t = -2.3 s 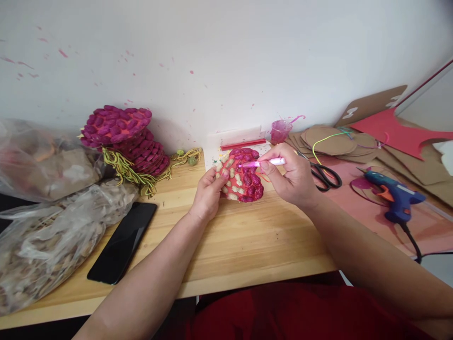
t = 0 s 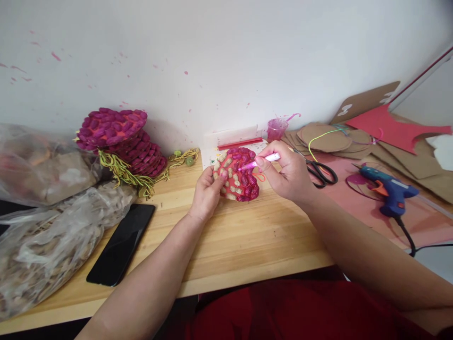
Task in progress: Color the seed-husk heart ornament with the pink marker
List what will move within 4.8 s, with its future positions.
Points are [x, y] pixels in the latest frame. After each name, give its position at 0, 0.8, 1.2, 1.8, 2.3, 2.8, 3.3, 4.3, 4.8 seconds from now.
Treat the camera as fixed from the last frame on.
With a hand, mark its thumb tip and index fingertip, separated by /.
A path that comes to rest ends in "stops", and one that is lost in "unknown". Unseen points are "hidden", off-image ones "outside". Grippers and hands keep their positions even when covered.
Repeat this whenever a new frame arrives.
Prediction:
pink and white marker: [259, 161] [264, 157] [264, 157] [267, 156] stops
right hand: [256, 160]/[261, 163] [263, 153]/[266, 156] [262, 154]/[266, 156] [265, 152]/[268, 155] [265, 151]/[269, 154] [264, 152]/[268, 155] [265, 152]/[268, 154] [265, 153]/[267, 155] [268, 150]/[269, 153]

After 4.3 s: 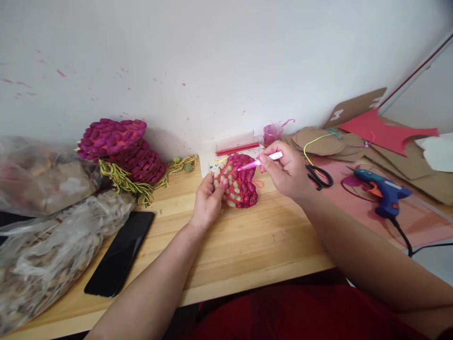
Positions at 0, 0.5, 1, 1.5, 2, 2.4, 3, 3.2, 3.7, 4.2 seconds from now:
pink and white marker: [260, 161] [262, 159] [264, 159] [262, 161] [259, 167] [259, 162] [265, 161] [262, 163] [255, 169] [250, 176]
left hand: [233, 178]/[227, 177] [232, 178]/[227, 177] [230, 178]/[226, 177] [231, 183]/[228, 170] [232, 187]/[231, 170] [230, 187]/[230, 171] [231, 188]/[231, 170] [232, 187]/[231, 169] [230, 185]/[229, 169] [227, 182]/[228, 170]
right hand: [260, 159]/[262, 160] [263, 156]/[264, 159] [264, 153]/[266, 157] [259, 159]/[263, 159] [255, 163]/[256, 165] [255, 163]/[256, 160] [257, 162]/[266, 162] [251, 166]/[263, 166] [248, 171]/[257, 173] [243, 178]/[250, 178]

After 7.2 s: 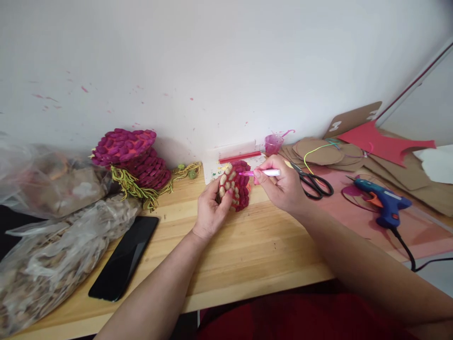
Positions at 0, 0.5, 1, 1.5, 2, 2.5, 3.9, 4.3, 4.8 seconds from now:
pink and white marker: [259, 173] [253, 181] [289, 129] [277, 136] [277, 135] [276, 135] [245, 173] stops
left hand: [232, 190]/[231, 176] [230, 189]/[230, 179] [228, 184]/[229, 183] [229, 185]/[230, 188] [227, 183]/[230, 181] [226, 182]/[229, 184] [232, 186]/[230, 193] stops
right hand: [255, 172]/[261, 177] [250, 182]/[253, 184] [283, 125]/[289, 128] [274, 140]/[277, 138] [272, 137]/[277, 138] [272, 133]/[276, 136] [243, 173]/[245, 173] stops

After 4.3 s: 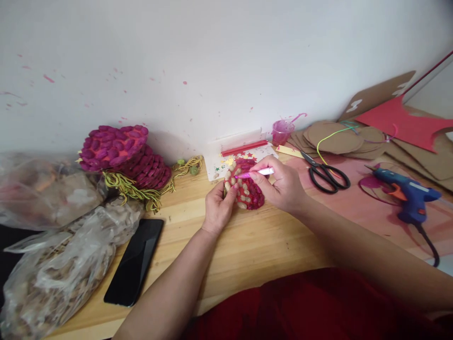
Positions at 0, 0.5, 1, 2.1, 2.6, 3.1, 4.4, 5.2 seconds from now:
pink and white marker: [255, 173] [255, 173] [256, 172] [265, 173] [267, 174] [268, 173] [260, 171] [260, 171]
left hand: [238, 185]/[237, 190] [238, 185]/[237, 190] [237, 185]/[237, 189] [241, 190]/[236, 199] [242, 192]/[235, 202] [243, 190]/[238, 201] [238, 185]/[238, 192] [238, 183]/[234, 194]
right hand: [251, 173]/[253, 174] [252, 173]/[253, 173] [254, 172]/[256, 174] [261, 172]/[263, 175] [262, 172]/[268, 175] [264, 172]/[268, 175] [256, 172]/[259, 173] [256, 171]/[260, 171]

